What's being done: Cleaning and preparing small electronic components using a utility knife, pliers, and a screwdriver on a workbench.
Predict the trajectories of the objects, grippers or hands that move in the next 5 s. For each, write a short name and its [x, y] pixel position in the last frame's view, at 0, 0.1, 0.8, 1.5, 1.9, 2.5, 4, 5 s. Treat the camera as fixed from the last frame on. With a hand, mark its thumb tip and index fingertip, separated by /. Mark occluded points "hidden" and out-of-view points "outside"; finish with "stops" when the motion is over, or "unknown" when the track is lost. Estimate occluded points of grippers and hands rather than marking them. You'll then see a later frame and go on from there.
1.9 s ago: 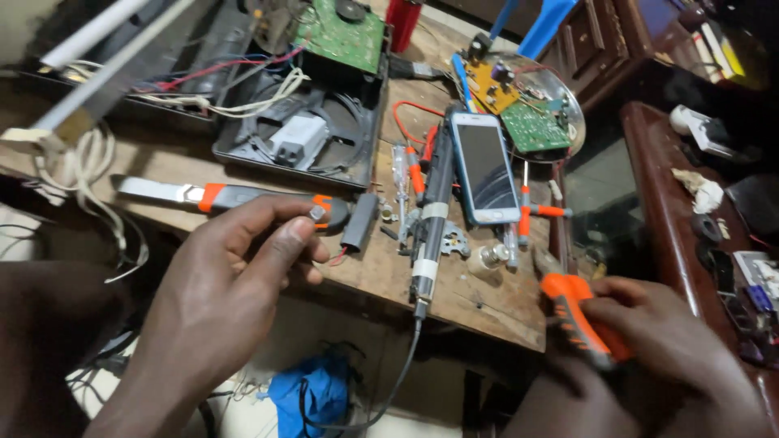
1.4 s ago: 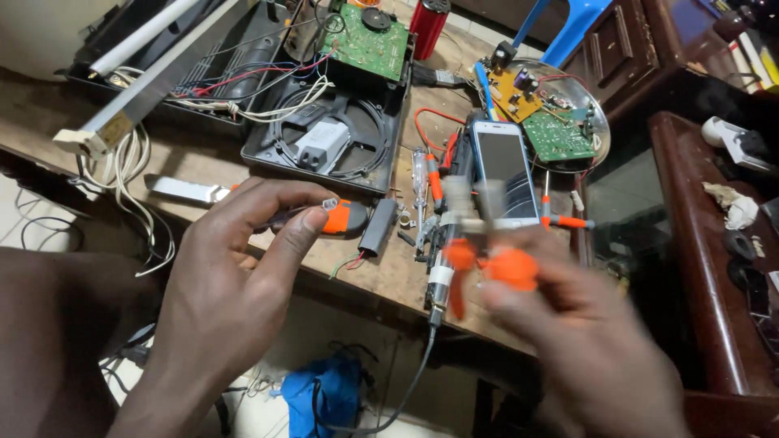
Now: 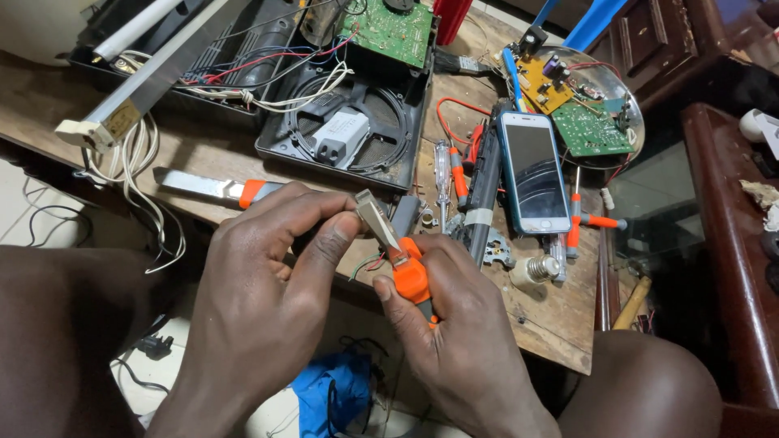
orange-handled pliers: [410, 277] [410, 277] [436, 273] [502, 257] [515, 247] [461, 277] [428, 296] [441, 290]
clear plastic tube: [341, 217] [342, 216] [359, 207] [404, 266] [394, 243] [308, 207] [295, 204] [304, 199]
left hand: [348, 217]/[365, 216] [348, 217]/[367, 214] [355, 210]/[373, 203] [428, 274]/[438, 258] [388, 245]/[369, 183] [322, 200]/[339, 199] [333, 201]/[339, 206] [326, 194]/[306, 167]
right hand: [384, 280]/[399, 283] [383, 279]/[401, 289] [406, 285]/[405, 274] [455, 277]/[453, 266] [463, 258]/[465, 255] [432, 290]/[416, 293] [395, 302]/[454, 330] [403, 305]/[421, 324]

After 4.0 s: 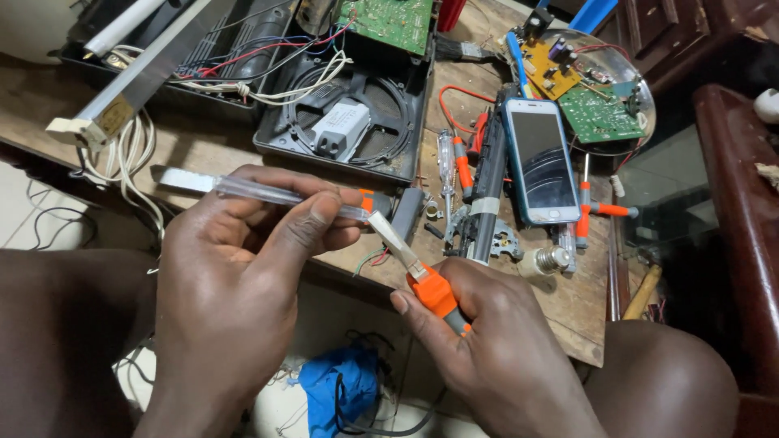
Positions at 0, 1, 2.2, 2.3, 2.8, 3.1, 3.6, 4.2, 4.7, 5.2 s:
orange-handled pliers: [433, 291] [445, 285] [435, 286] [433, 285] [441, 279] [449, 281] [441, 287] [437, 290] [435, 283] [447, 282]
clear plastic tube: [292, 198] [302, 193] [305, 208] [310, 213] [325, 212] [308, 201] [311, 198] [319, 215] [324, 230] [314, 203]
left hand: [332, 194]/[339, 199] [324, 187]/[303, 159] [351, 195]/[336, 205] [359, 200]/[338, 205] [376, 200]/[352, 200] [346, 192]/[316, 177] [362, 194]/[338, 193] [369, 208]/[349, 214] [372, 213]/[351, 227] [349, 202]/[309, 172]
right hand: [400, 297]/[461, 325] [408, 300]/[427, 319] [405, 292]/[444, 321] [404, 292]/[449, 321] [410, 288]/[436, 314] [414, 291]/[438, 317] [407, 301]/[436, 323] [404, 305]/[437, 323] [410, 293]/[449, 315] [412, 295]/[429, 318]

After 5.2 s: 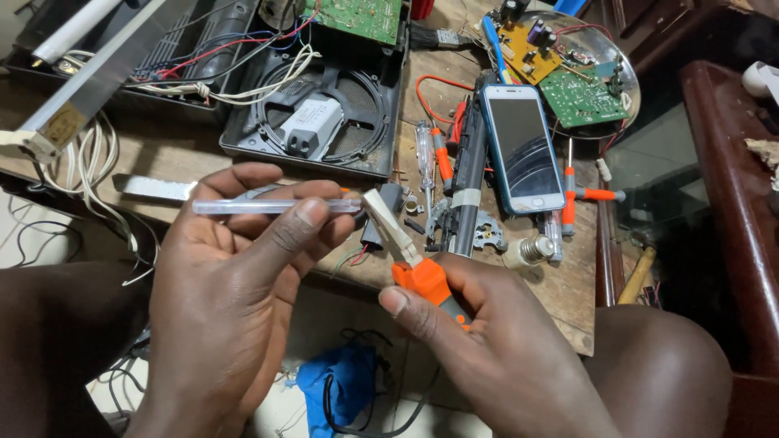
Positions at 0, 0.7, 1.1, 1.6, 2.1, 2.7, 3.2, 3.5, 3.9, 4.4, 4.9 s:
orange-handled pliers: [425, 281] [418, 293] [416, 293] [409, 294] [415, 287] [412, 294] [405, 294] [404, 292] [411, 283] [406, 302] [403, 304]
clear plastic tube: [276, 207] [259, 192] [263, 193] [251, 201] [254, 199] [255, 195] [252, 201] [255, 201] [252, 205] [266, 180] [267, 164]
left hand: [312, 204]/[271, 175] [299, 213]/[244, 120] [321, 212]/[277, 168] [334, 215]/[272, 189] [314, 207]/[269, 189] [327, 212]/[284, 188] [324, 210]/[279, 194] [331, 204]/[291, 196] [330, 196]/[287, 193] [308, 194]/[279, 142] [315, 195]/[322, 156]
right hand: [389, 296]/[407, 319] [383, 312]/[375, 315] [382, 312]/[406, 332] [375, 302]/[407, 329] [377, 302]/[416, 330] [375, 310]/[412, 336] [374, 304]/[414, 328] [375, 301]/[423, 326] [380, 299]/[416, 316] [366, 319]/[387, 348] [364, 323]/[379, 353]

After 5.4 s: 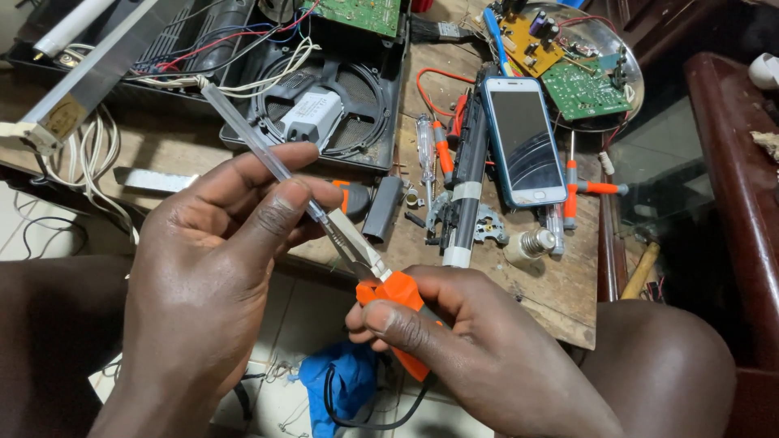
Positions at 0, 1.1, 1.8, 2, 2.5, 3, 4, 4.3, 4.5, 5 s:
orange-handled pliers: [394, 296] [412, 273] [400, 282] [402, 281] [399, 282] [399, 280] [401, 274] [399, 273] [403, 268] [399, 274]
clear plastic tube: [264, 153] [249, 162] [253, 159] [257, 159] [251, 160] [251, 167] [263, 195] [263, 188] [259, 184] [256, 185]
left hand: [303, 181]/[317, 153] [282, 184]/[288, 163] [296, 186]/[300, 161] [304, 189]/[312, 162] [300, 187]/[311, 164] [302, 187]/[307, 174] [313, 194]/[327, 188] [313, 191]/[324, 183] [299, 189]/[304, 185] [264, 187]/[272, 176]
right hand: [368, 309]/[348, 321] [375, 285]/[430, 316] [363, 294]/[391, 326] [364, 292]/[393, 325] [367, 296]/[366, 321] [368, 288]/[380, 328] [365, 277]/[374, 301] [365, 277]/[402, 313] [368, 276]/[404, 310] [371, 283]/[352, 299]

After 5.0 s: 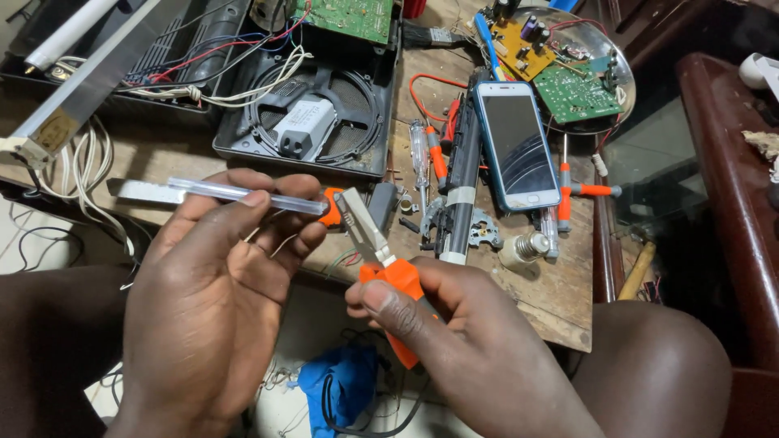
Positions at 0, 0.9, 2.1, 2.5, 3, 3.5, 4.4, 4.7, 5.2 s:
orange-handled pliers: [393, 281] [401, 277] [423, 267] [419, 270] [410, 267] [405, 269] [410, 270] [405, 272] [406, 274]
clear plastic tube: [248, 196] [263, 200] [339, 222] [328, 216] [330, 209] [320, 212] [325, 210] stops
left hand: [257, 197]/[265, 186] [294, 201]/[298, 191] [348, 232]/[337, 223] [329, 231]/[354, 191] [327, 217]/[344, 194] [317, 221]/[340, 220] [323, 220]/[333, 203] stops
right hand: [365, 291]/[347, 307] [372, 284]/[366, 316] [391, 279]/[414, 296] [383, 280]/[420, 313] [374, 291]/[398, 286] [395, 289]/[411, 276] [375, 291]/[386, 290] [370, 292]/[396, 307] [374, 290]/[415, 305]

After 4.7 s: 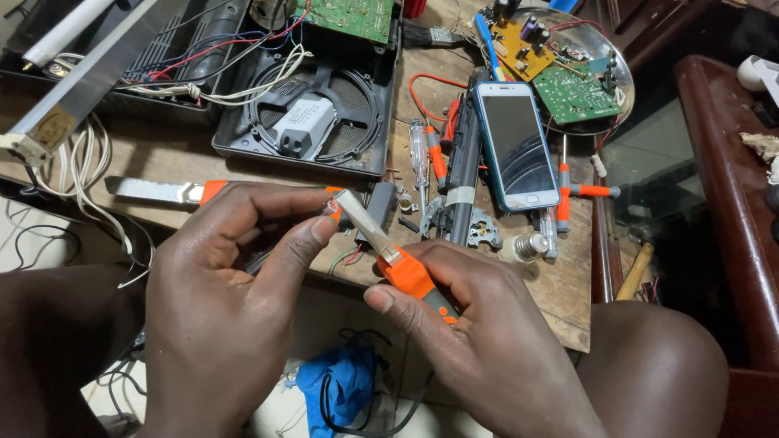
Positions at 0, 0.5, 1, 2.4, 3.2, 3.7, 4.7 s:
orange-handled pliers: [407, 273] [406, 275] [420, 274] [580, 271] [600, 272] stops
clear plastic tube: [326, 212] [329, 211] [336, 212] [280, 214] [329, 246] [322, 240] [379, 253]
grey and orange utility knife: [231, 196] [231, 196] [231, 196] [244, 198] [279, 222] [387, 208] [463, 164]
left hand: [324, 218]/[332, 206] [326, 218]/[330, 207] [333, 223]/[339, 208] [287, 237]/[286, 197] [314, 263]/[346, 212] [339, 241]/[353, 199] [389, 261]/[388, 211]
right hand: [371, 293]/[397, 308] [374, 290]/[415, 305] [384, 280]/[432, 314] [563, 257]/[593, 304] [381, 300]/[407, 230] [421, 270]/[432, 222] [513, 211]/[488, 203]

